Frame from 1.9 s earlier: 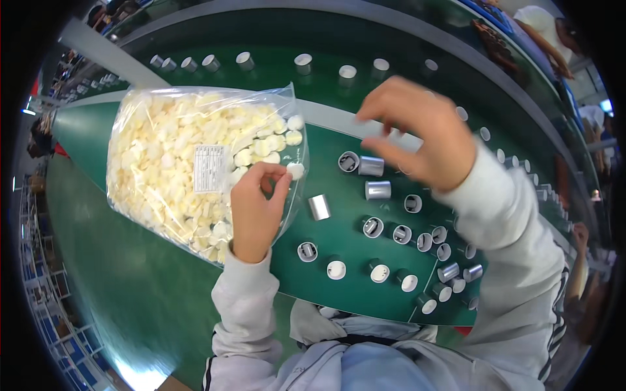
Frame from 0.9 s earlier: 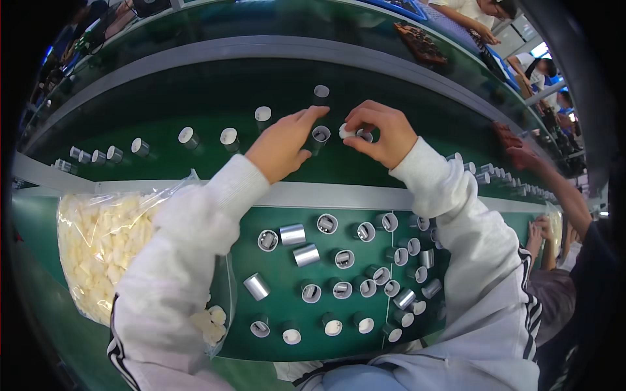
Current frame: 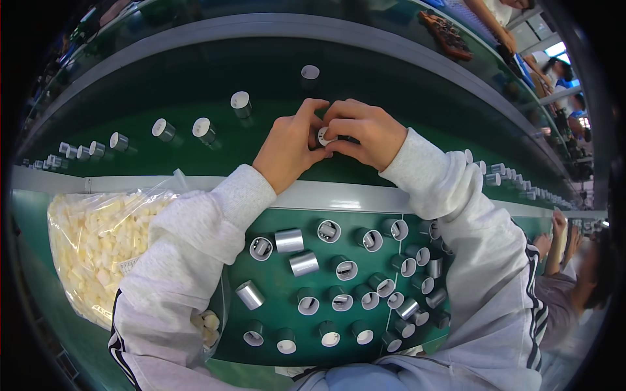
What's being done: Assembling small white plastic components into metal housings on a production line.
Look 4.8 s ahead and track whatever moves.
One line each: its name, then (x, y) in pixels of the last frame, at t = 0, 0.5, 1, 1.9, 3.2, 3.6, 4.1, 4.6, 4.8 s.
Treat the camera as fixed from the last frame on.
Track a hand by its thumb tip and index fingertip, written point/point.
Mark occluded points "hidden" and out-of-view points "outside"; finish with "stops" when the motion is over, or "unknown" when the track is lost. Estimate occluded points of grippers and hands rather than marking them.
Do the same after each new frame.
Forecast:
white plastic disc: (324, 136) (320, 135) (312, 135) (263, 160) stops
cylindrical metal housing: (324, 139) (321, 138) (314, 136) (265, 164) stops
cylindrical metal housing: (370, 128) (370, 128) (370, 128) (370, 128) hidden (516, 188) (487, 208) (487, 226) (487, 226)
white plastic disc: hidden hidden hidden hidden hidden hidden (258, 329) (426, 332) (446, 340)
white plastic disc: hidden hidden hidden hidden hidden hidden (244, 340) (411, 337) (424, 341)
left hand: (329, 151)/(327, 108) (323, 152)/(322, 110) (316, 149)/(316, 107) (181, 187)/(181, 177) (198, 278)/(205, 264) (183, 278)/(187, 268) (248, 339)/(244, 328) (415, 340)/(420, 327) (426, 342)/(430, 332)
right hand: (333, 148)/(330, 137) (332, 151)/(327, 141) (324, 145)/(323, 131) (342, 91)/(338, 76) (289, 123)/(284, 101) (507, 206)/(521, 181) (481, 214)/(492, 201) (487, 247)/(500, 219) (446, 350)/(462, 338)

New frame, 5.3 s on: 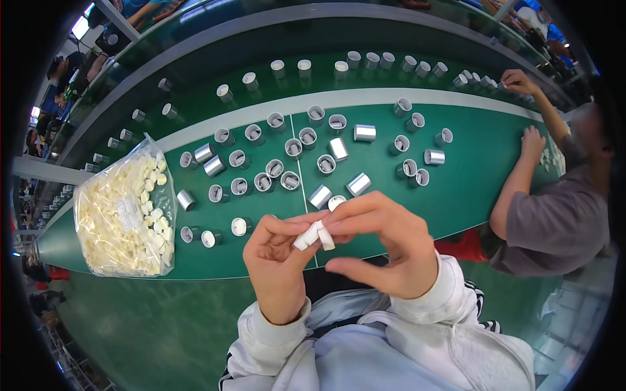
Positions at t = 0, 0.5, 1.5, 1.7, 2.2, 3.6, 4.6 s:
white plastic disc: (325, 237) (313, 206) (339, 72) (339, 73) (330, 74) (285, 60) (285, 60)
white plastic disc: (306, 238) (291, 208) (326, 188) (326, 181) (329, 174) (293, 153) (313, 70)
cylindrical metal housing: (372, 61) (372, 61) (372, 61) (372, 61) (372, 61) (372, 61) (307, 67)
left hand: (319, 237)/(305, 230) (309, 211)/(284, 205) (337, 213)/(331, 199) (341, 209)/(334, 194) (344, 199)/(335, 192) (305, 176)/(283, 139) (319, 184)/(319, 168)
right hand: (335, 262)/(333, 232) (319, 225)/(313, 208) (342, 72)/(341, 63) (340, 73)/(339, 65) (333, 76)/(331, 71) (325, 171)/(315, 153) (323, 77)/(319, 72)

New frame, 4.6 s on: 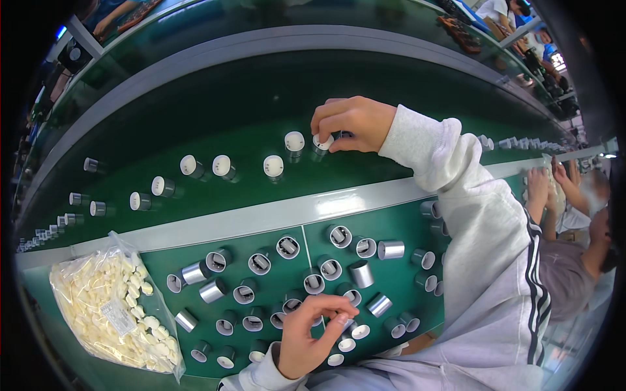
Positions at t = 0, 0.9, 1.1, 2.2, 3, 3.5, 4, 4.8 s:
white plastic disc: (324, 141) (328, 376) outside (230, 207) (243, 95) stops
cylindrical metal housing: (321, 146) (324, 374) outside (232, 204) (244, 99) stops
white plastic disc: hidden hidden hidden hidden (246, 337) (284, 336) (274, 249) (248, 145)
left hand: (343, 317)/(343, 301) (305, 364)/(308, 327) outside/(331, 367) (177, 329)/(163, 317) (258, 332)/(239, 321) (276, 327)/(257, 326) (266, 304)/(247, 295) (304, 308)/(301, 304)
right hand: (333, 147)/(329, 141) (350, 369)/(336, 375) outside (276, 189)/(276, 176) (286, 354)/(265, 346) (311, 342)/(303, 344) (303, 247)/(295, 246) (259, 149)/(258, 141)

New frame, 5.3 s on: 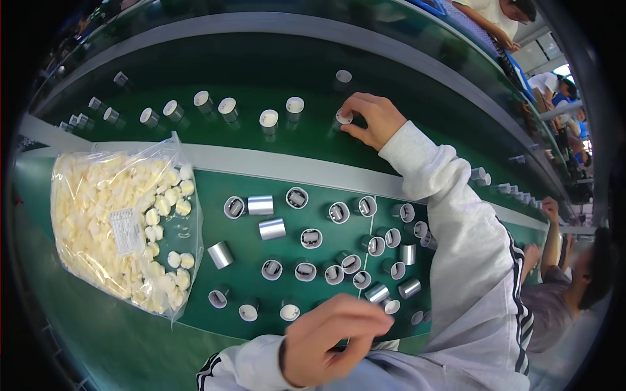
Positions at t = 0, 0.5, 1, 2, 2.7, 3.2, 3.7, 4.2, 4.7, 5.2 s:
white plastic disc: (343, 116) (328, 115) (326, 110) (309, 109) (297, 112) (239, 110) stops
cylindrical metal housing: (341, 121) (328, 121) (324, 117) (309, 115) (297, 118) (240, 113) stops
white plastic disc: hidden (305, 345) (304, 335) (375, 224) (375, 172) (387, 214) (437, 368) outside outside (419, 376)
cylindrical metal housing: (418, 153) (418, 153) (418, 153) (418, 153) (418, 153) (349, 110) (410, 357) outside outside (428, 381)
left hand: (365, 321)/(371, 320) (259, 324)/(256, 314) (304, 338)/(303, 331) (288, 133)/(292, 103) (285, 127)/(291, 112) (320, 130)/(326, 108) (378, 362)/(404, 334) outside/(425, 382) outside/(423, 386) (382, 373)/(405, 360)
right hand: (345, 127)/(345, 117) (336, 123)/(339, 115) (339, 118)/(339, 103) (378, 244)/(385, 221) (380, 193)/(383, 176) (390, 239)/(395, 222) (408, 370)/(426, 365) outside outside (399, 375)/(414, 370)

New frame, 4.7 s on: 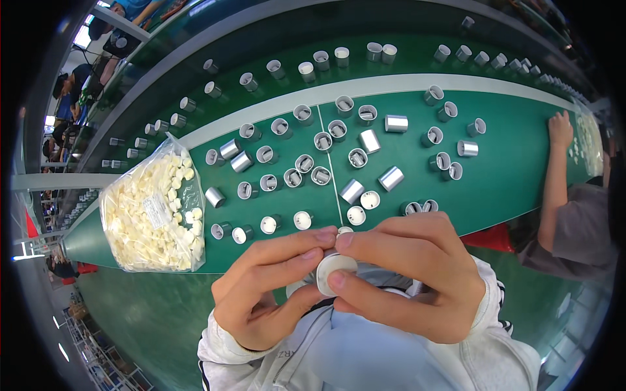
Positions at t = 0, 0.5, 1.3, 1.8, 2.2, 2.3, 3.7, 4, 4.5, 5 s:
white plastic disc: (336, 274) (308, 238) (233, 85) (219, 50) stops
cylindrical metal housing: (336, 272) (311, 238) (277, 39) (220, 53) stops
white plastic disc: hidden hidden hidden (190, 178) (203, 132) (205, 135) (207, 206) (225, 193) (224, 154) (187, 110)
cylindrical metal housing: (248, 82) (248, 82) (248, 82) (248, 82) (248, 82) (248, 82) (226, 206) (238, 194) (234, 159) (189, 112)
left hand: (332, 283)/(318, 252) (309, 253)/(297, 219) (201, 216)/(198, 209) (197, 183)/(187, 171) (210, 109)/(200, 83) (213, 107)/(206, 84) (261, 231)/(175, 174) (269, 230)/(196, 184) (251, 190)/(217, 140) (195, 114)/(189, 103)
right hand: (352, 292)/(341, 278) (332, 258)/(317, 235) (279, 41)/(283, 34) (218, 178)/(201, 157) (249, 155)/(236, 136) (254, 157)/(240, 138) (283, 229)/(244, 218) (293, 222)/(251, 195) (283, 176)/(249, 143) (406, 151)/(400, 131)

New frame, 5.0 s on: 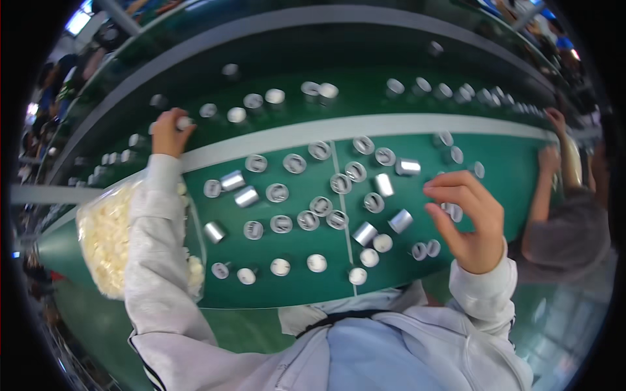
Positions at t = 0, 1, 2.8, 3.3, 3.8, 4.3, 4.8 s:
cylindrical metal housing: (209, 112) (232, 269) (312, 282) stops
cylindrical metal housing: (253, 103) (253, 103) (275, 287) (285, 287) (282, 293) stops
metal housing with white insert: (381, 242) (339, 70) (172, 104) stops
pair of metal housings with white inserts: (363, 266) (363, 266) (366, 261) (336, 245) (290, 90) (272, 99) (272, 99)
metal housing with white insert: (281, 267) (281, 267) (281, 267) (281, 267) (281, 267) (281, 267) (220, 199)
metal housing with white insert: (316, 263) (316, 263) (316, 263) (316, 263) (316, 263) (316, 263) (315, 88)
left hand: (190, 126)/(184, 113) (245, 275)/(228, 253) (259, 288)/(260, 265) (292, 296)/(290, 276) (288, 310)/(275, 290) (282, 274)/(271, 251) (232, 222)/(216, 200)
right hand: (429, 212)/(430, 196) (359, 74)/(352, 56) (365, 269)/(353, 266) (353, 230)/(333, 226) (303, 95)/(292, 83) (322, 250)/(304, 237) (324, 99)/(305, 81)

